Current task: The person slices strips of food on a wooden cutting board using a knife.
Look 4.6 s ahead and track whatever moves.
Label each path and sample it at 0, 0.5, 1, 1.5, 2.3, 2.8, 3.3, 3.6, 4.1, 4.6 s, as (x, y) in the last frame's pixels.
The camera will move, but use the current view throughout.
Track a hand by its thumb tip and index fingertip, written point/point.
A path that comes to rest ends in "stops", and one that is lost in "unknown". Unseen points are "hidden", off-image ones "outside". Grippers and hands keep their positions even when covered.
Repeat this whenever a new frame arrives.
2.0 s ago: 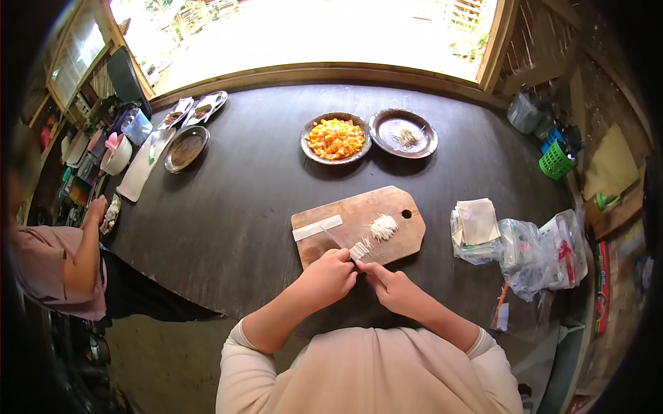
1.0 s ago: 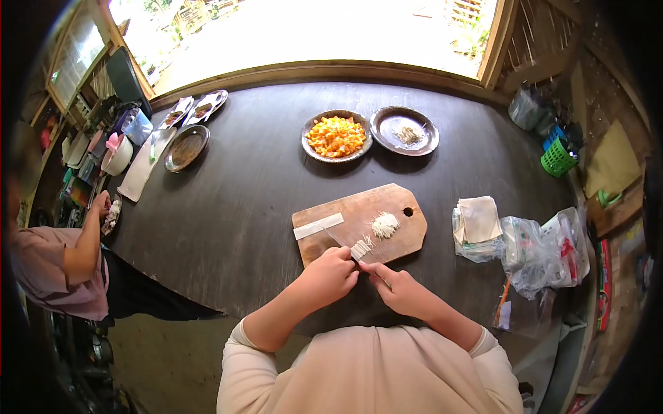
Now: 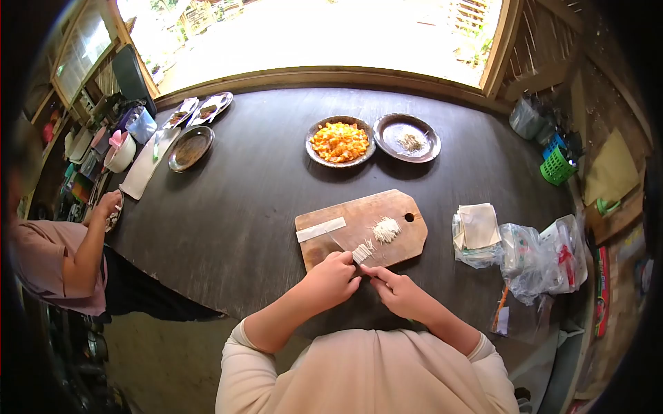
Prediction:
green-handled knife: (358, 266) (359, 266) (358, 268) (357, 267) (358, 268) (362, 269) (394, 257) (388, 254) (399, 258) (398, 261)
left hand: (359, 278)/(353, 273) (358, 279)/(353, 275) (358, 279)/(352, 276) (357, 280)/(354, 273) (357, 280)/(353, 274) (353, 276)/(350, 271) (349, 269)/(351, 263) (348, 264)/(351, 259) (354, 265)/(359, 249) (357, 256)/(368, 237)
right hand: (374, 280)/(364, 267) (375, 281)/(364, 267) (372, 282)/(362, 269) (373, 280)/(362, 264) (373, 282)/(363, 267) (373, 282)/(365, 264) (396, 265)/(390, 248) (396, 264)/(387, 251) (403, 268)/(395, 248) (405, 267)/(395, 251)

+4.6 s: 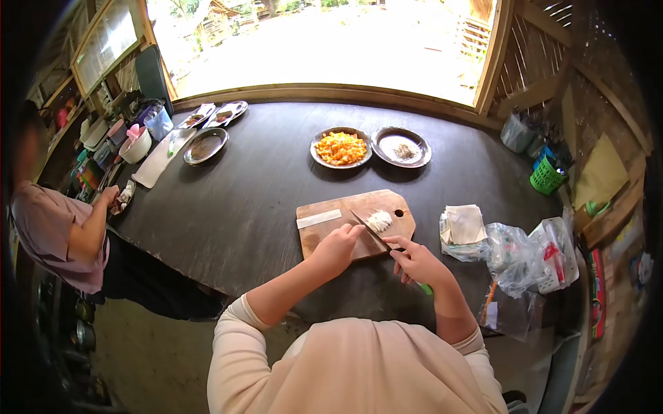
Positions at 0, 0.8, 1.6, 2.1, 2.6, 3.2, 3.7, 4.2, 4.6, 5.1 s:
green-handled knife: (386, 246) (380, 252) (372, 245) stops
left hand: (350, 242)/(360, 224) (362, 247)/(362, 243) (359, 246)/(360, 241) (351, 252)/(356, 247) stops
right hand: (393, 251)/(384, 238) (383, 258)/(378, 241) (377, 253)/(371, 239) (376, 258)/(370, 241) (377, 256)/(368, 241) (378, 257)/(368, 241) (377, 256)/(368, 242) (376, 255)/(367, 242) stops

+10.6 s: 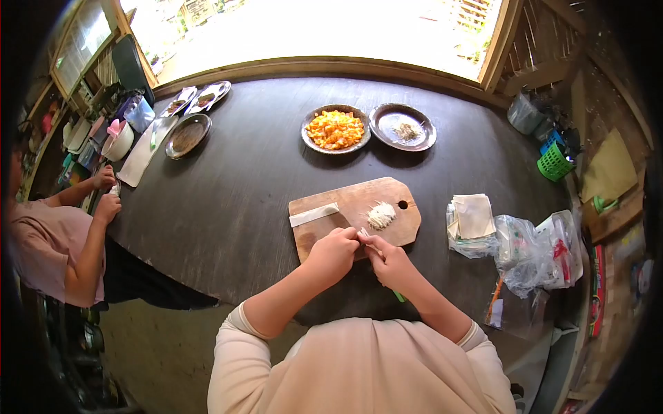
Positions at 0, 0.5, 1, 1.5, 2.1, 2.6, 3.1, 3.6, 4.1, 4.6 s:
green-handled knife: (367, 245) (373, 248) (373, 245) (378, 241) (386, 238) stops
left hand: (352, 250)/(358, 245) (352, 250)/(355, 245) (351, 251)/(360, 242) (361, 254)/(366, 233) (374, 264)/(368, 231) stops
right hand: (369, 243)/(360, 229) (377, 257)/(369, 236) (375, 253)/(368, 236) (382, 250)/(375, 232) (388, 244)/(382, 227) stops

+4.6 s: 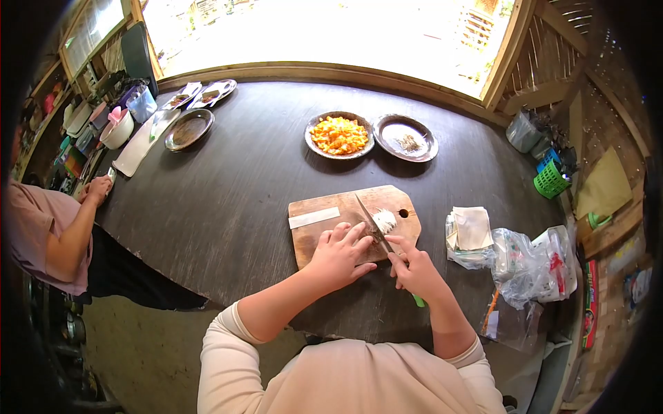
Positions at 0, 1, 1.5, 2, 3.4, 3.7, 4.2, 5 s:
green-handled knife: (388, 248) (383, 251) (380, 253) (383, 251) (373, 252) stops
short white food strip: (370, 235) (360, 247) (360, 244) stops
left hand: (373, 266)/(366, 237) (355, 251)/(357, 236) (353, 252)/(352, 244) (352, 250)/(352, 244) (354, 255)/(361, 247) stops
right hand: (390, 256)/(386, 238) (388, 260)/(384, 239) (386, 263)/(380, 242) (387, 262)/(381, 243) (380, 265)/(374, 250) stops

